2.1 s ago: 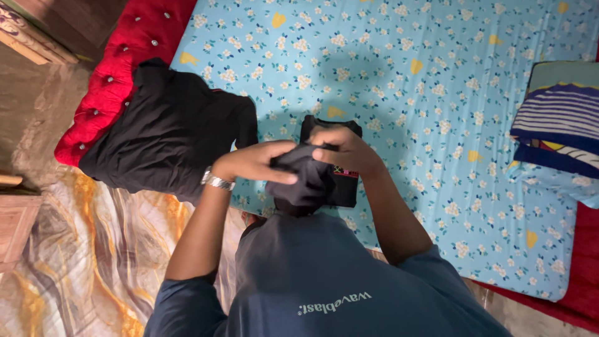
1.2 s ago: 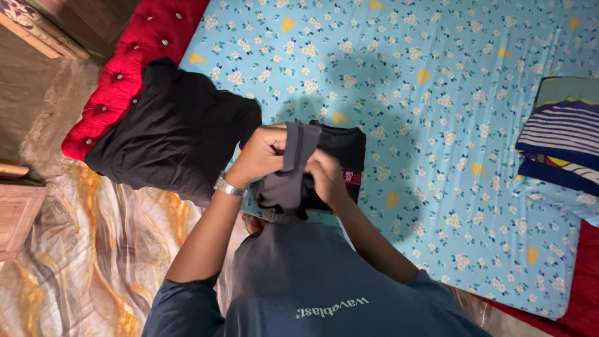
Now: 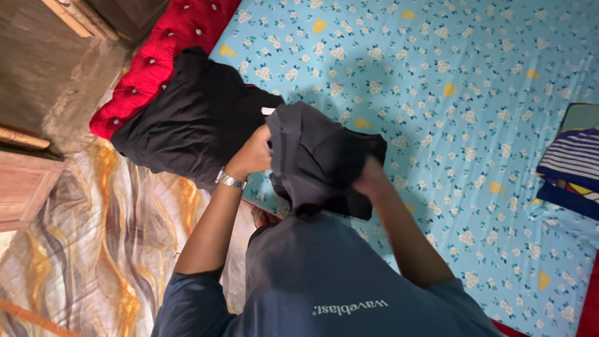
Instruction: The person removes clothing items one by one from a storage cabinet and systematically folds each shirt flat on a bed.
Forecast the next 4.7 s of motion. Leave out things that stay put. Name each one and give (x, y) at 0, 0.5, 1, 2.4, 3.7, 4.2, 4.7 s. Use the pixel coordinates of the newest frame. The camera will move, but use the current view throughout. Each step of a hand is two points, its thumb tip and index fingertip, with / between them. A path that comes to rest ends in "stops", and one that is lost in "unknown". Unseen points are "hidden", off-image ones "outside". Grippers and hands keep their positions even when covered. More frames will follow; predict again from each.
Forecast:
dark gray T-shirt with white tag: (314, 157) (327, 150) (346, 129) (286, 155) (270, 160) (282, 163) (266, 139)
left hand: (296, 164)/(298, 125) (273, 147)/(269, 111) (255, 147)/(245, 142) (310, 163)/(294, 163) (250, 142)/(254, 133) (269, 190)/(267, 166) (168, 135)/(156, 126)
right hand: (350, 147)/(336, 145) (438, 144)/(412, 124) (493, 95)/(510, 79) (292, 149)/(284, 147) (355, 142)/(356, 135) (322, 136)/(317, 129) (348, 106)/(347, 102)

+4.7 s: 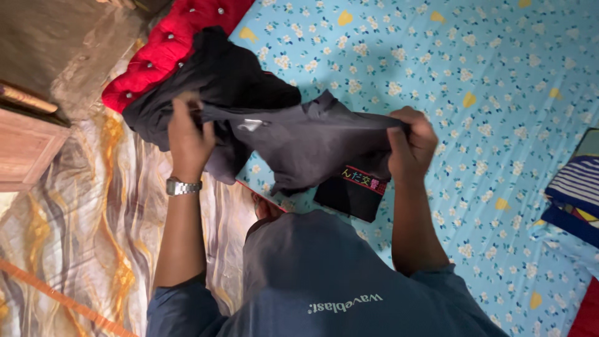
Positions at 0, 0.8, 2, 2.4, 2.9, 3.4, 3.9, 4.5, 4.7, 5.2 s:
dark gray T-shirt with white tag: (304, 140) (160, 189) (186, 103) stops
black T-shirt with colorful Japanese print: (354, 185) (354, 185) (354, 185) (354, 185) (287, 98) (287, 97) (287, 131) (294, 135) (288, 140) (293, 145)
left hand: (207, 115)/(198, 104) outside (230, 128)/(228, 120) (226, 174)/(229, 165) (247, 182)/(252, 174) (270, 164)/(275, 160) (269, 129)/(273, 126) (282, 199)/(285, 186) (285, 195)/(286, 181) (288, 190)/(291, 183)
right hand: (393, 126)/(393, 121) (342, 222)/(336, 218) (309, 171)/(310, 170) (288, 199)/(309, 192) (276, 189)/(283, 186) (271, 178)/(279, 171) (280, 225)/(283, 222) (306, 179)/(308, 165) (307, 176)/(307, 164) (311, 179)/(310, 175)

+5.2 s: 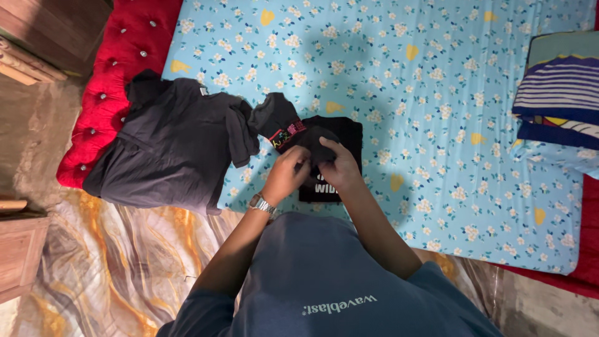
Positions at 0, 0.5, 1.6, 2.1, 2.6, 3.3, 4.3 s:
black T-shirt with colorful Japanese print: (293, 133) (296, 125) (298, 130) (286, 136) (251, 116) (295, 130) (304, 132)
left hand: (308, 164)/(308, 155) (303, 155)/(300, 146) (266, 145)/(260, 135) (219, 125)/(220, 122) (318, 132)/(315, 126) (318, 147)/(316, 140) (297, 159)/(307, 139)
right hand: (325, 140)/(322, 136) (324, 150)/(330, 144) (351, 152)/(365, 139) (396, 152)/(404, 143) (300, 158)/(299, 149) (309, 125)/(306, 113) (316, 134)/(317, 120)

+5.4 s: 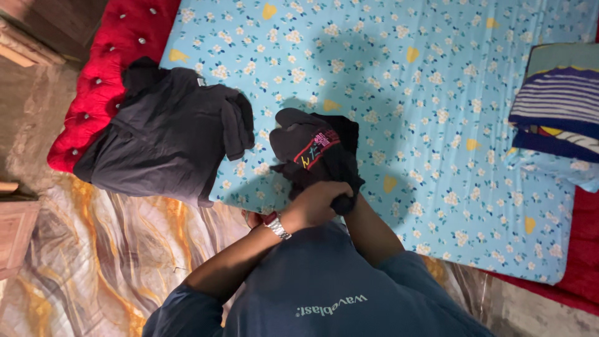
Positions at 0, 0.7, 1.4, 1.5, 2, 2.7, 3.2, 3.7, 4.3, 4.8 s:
black T-shirt with colorful Japanese print: (316, 157) (329, 166) (287, 155) (298, 157) (326, 157) (304, 181) (324, 192) (317, 187) (291, 160) (274, 142)
left hand: (334, 205)/(349, 192) (330, 194)/(344, 183) (168, 130)/(176, 127) (170, 139)/(181, 141) (269, 159)/(268, 142) (326, 161)/(318, 153) (323, 178)/(311, 163) (320, 179)/(317, 168) (291, 137)/(290, 141) (247, 134)/(250, 124)
right hand: (320, 147)/(316, 132) (320, 135)/(315, 119) (375, 147)/(363, 135) (399, 135)/(387, 123) (349, 139)/(341, 133) (341, 171)/(341, 169) (325, 170)/(329, 165) (324, 161)/(330, 152) (321, 179)/(324, 176) (311, 156)/(317, 165)

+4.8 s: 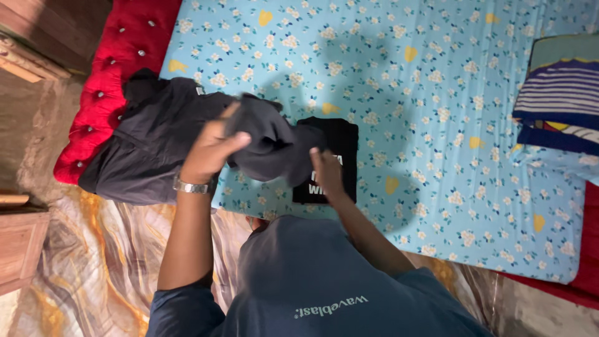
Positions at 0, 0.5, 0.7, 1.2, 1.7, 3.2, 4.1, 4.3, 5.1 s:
black T-shirt with colorful Japanese print: (271, 140) (238, 136) (266, 138) (308, 147) (297, 138) (377, 62) (295, 122) (276, 129) (304, 152)
left hand: (239, 135)/(242, 125) (194, 160)/(192, 142) (260, 176)/(244, 168) (312, 191)/(296, 185) (247, 157)/(245, 156) (294, 155)/(294, 156) (275, 110)/(272, 119) (264, 103)/(257, 107) (303, 155)/(303, 146)
right hand: (313, 151)/(319, 159) (342, 140)/(341, 138) (308, 150)/(302, 146) (284, 140)/(275, 135) (343, 122)/(330, 119) outside (315, 117)/(316, 108) (296, 153)/(298, 136) (322, 117)/(329, 120)

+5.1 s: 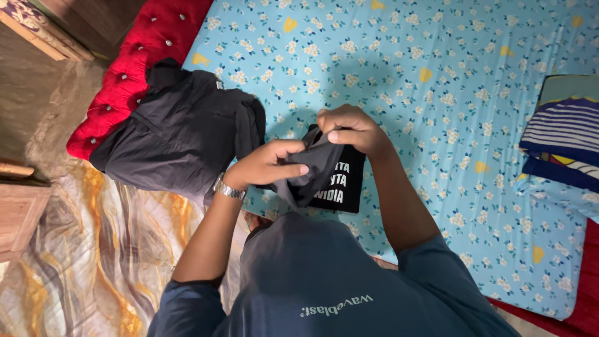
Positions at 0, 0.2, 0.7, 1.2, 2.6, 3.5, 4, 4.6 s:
black T-shirt with colorful Japanese print: (307, 168) (299, 177) (306, 175) (306, 180) (302, 153) (252, 144) (97, 259) (125, 186)
left hand: (304, 171)/(304, 163) (309, 164)/(305, 148) (299, 179)/(312, 164) (326, 226)/(331, 205) (277, 176)/(275, 128) (130, 156)/(115, 148) outside (23, 138)/(14, 143)
right hand: (328, 136)/(333, 139) (328, 150)/(335, 151) (328, 145)/(327, 146) (305, 171)/(301, 169) (333, 135)/(334, 126) (354, 100)/(351, 102) (280, 209)/(275, 202) (204, 154)/(205, 148)

